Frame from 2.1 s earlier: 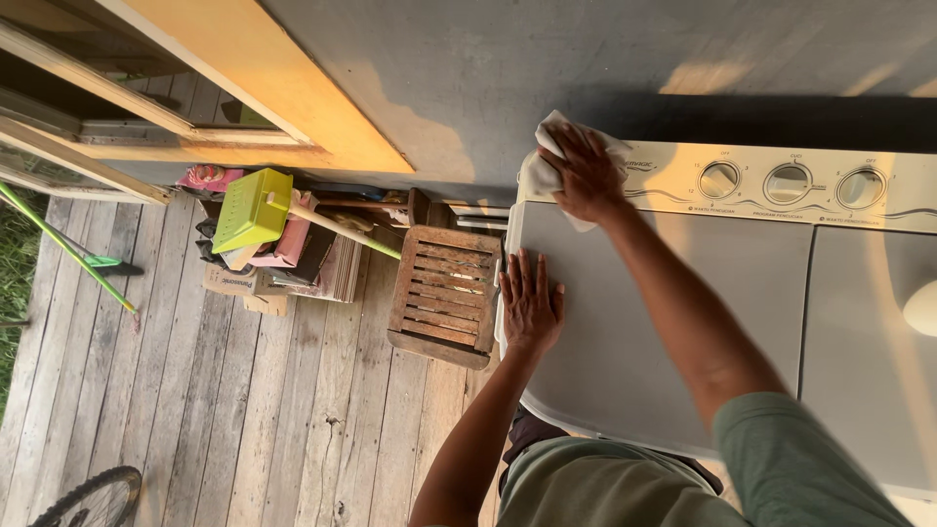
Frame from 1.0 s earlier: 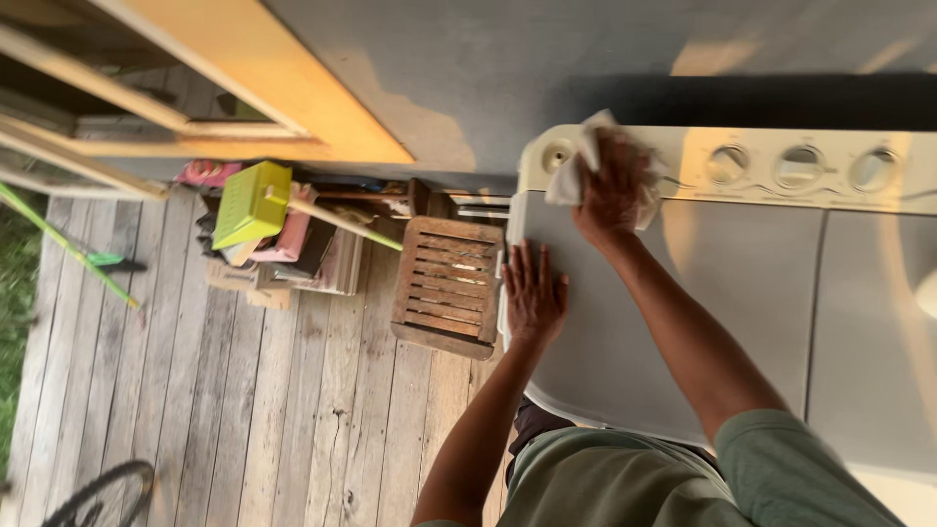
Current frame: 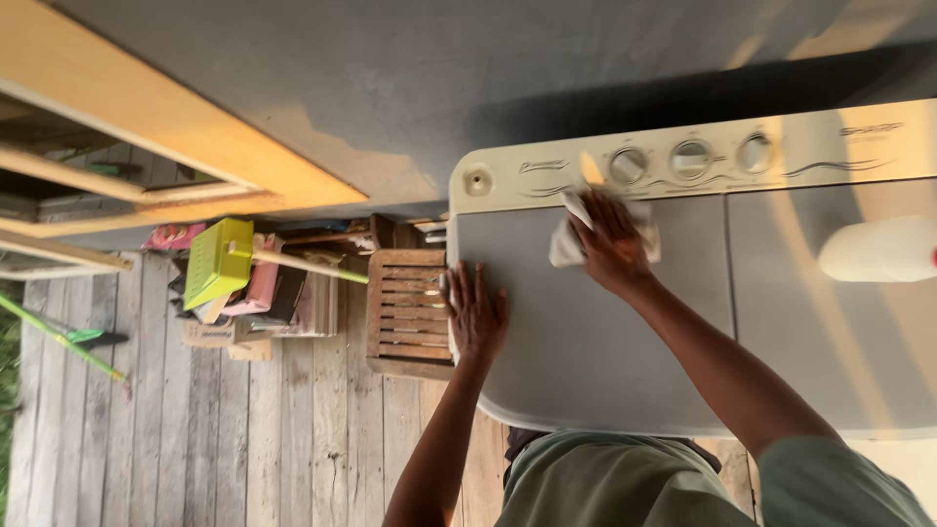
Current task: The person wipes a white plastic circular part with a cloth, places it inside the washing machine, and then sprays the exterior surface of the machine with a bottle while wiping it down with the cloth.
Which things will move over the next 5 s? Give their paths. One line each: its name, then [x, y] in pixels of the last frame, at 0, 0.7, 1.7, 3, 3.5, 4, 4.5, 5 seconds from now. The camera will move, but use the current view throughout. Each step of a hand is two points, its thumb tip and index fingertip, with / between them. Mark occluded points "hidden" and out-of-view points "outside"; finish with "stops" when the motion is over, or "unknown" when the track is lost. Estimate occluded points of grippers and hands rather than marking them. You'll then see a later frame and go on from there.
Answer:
white cleaning cloth: [602, 231] [616, 152] [603, 235] [629, 222] [676, 228] [681, 161] [680, 173] [657, 228]
left hand: [500, 288]/[475, 262] [609, 221]/[595, 179] [594, 188]/[596, 162] [578, 199]/[602, 165] [576, 195]/[601, 162] [596, 197]/[597, 157] stops
right hand: [588, 233]/[574, 205] [610, 178]/[623, 129] [578, 254]/[570, 209] [598, 233]/[598, 202] [659, 239]/[647, 208] [665, 189]/[681, 144] [668, 202]/[688, 154] [640, 239]/[639, 194]

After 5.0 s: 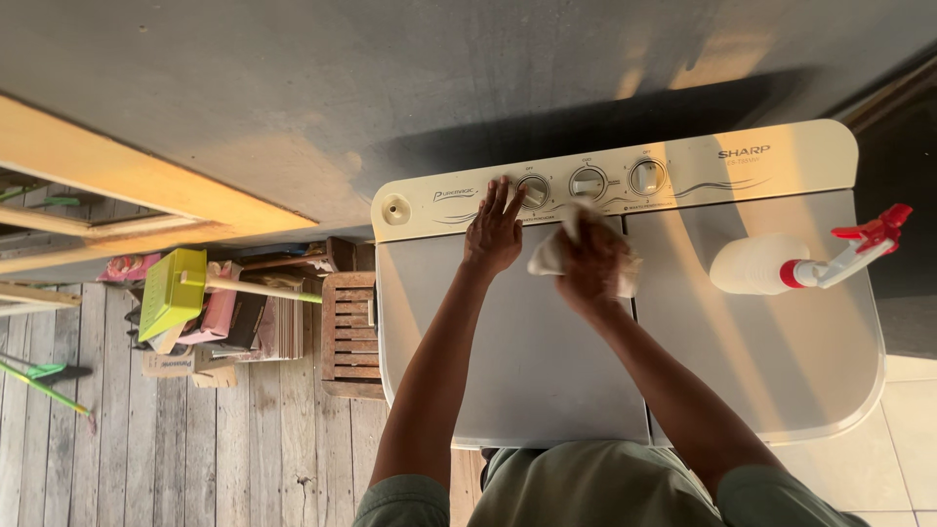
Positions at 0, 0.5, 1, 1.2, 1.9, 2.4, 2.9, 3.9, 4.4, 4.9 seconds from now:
white cleaning cloth: [581, 250] [569, 228] [600, 166] [562, 175] [582, 210] [617, 225] [646, 227] [610, 241] [702, 210] [651, 160]
white spray bottle with red trigger: [783, 268] [783, 268] [783, 268] [783, 268] [783, 268] [783, 268] [783, 268] [782, 261] [611, 234] [457, 316]
left hand: [515, 222]/[522, 184] [512, 219]/[523, 184] [517, 225]/[522, 186] [520, 225]/[522, 183] [507, 222]/[518, 185] [512, 225]/[516, 185] [518, 226]/[519, 185] [823, 255]/[814, 218] [598, 230]/[606, 205] [450, 306]/[447, 282]
right hand: [568, 261]/[561, 217] [565, 253]/[560, 214] [595, 196]/[585, 170] [566, 212]/[555, 194] [556, 236]/[553, 220] [598, 266]/[588, 236] [621, 253]/[616, 220] [592, 254]/[577, 229] [670, 226]/[684, 190] [645, 180]/[633, 158]

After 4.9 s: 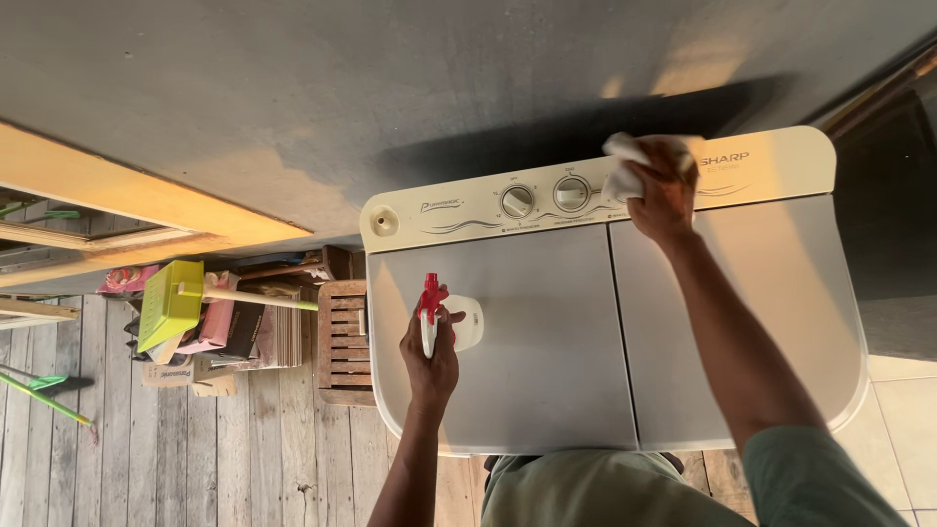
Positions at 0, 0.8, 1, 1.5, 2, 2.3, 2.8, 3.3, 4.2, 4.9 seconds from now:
white cleaning cloth: [641, 164] [602, 167] [603, 168] [737, 247] [722, 178] [744, 169] [802, 171] [834, 159] [707, 187] [793, 112]
white spray bottle with red trigger: [448, 321] [439, 323] [440, 325] [449, 325] [431, 329] [419, 324] [417, 323] [423, 327] [422, 328] [434, 320]
left hand: [440, 310]/[437, 287] [438, 318]/[435, 298] [443, 322]/[439, 302] [472, 335]/[443, 301] [465, 328]/[434, 320] [465, 318]/[440, 320] [462, 316]/[438, 318] [466, 318]/[444, 320] [466, 317]/[439, 322] [456, 324]/[441, 317]
right hand: [636, 184]/[623, 162] [583, 208]/[592, 163] [585, 201]/[595, 154] [716, 274]/[741, 217] [708, 227]/[691, 188] [704, 196]/[712, 154] [778, 218]/[787, 169] [813, 161]/[828, 151] [680, 224]/[694, 196] [785, 142]/[791, 124]

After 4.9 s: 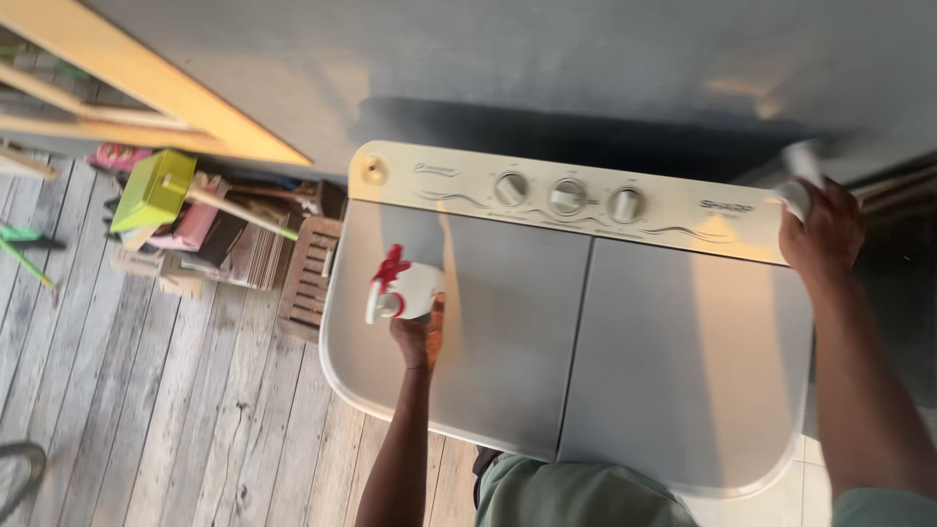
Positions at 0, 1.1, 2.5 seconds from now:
white cleaning cloth: [801, 179] [361, 185] [754, 182]
white spray bottle with red trigger: [406, 291] [448, 308] [383, 299]
left hand: [425, 301]/[413, 290] [460, 317]/[414, 285] [426, 304]/[402, 298]
right hand: [785, 207]/[796, 191] [355, 229]/[367, 207] [753, 187]/[779, 210]

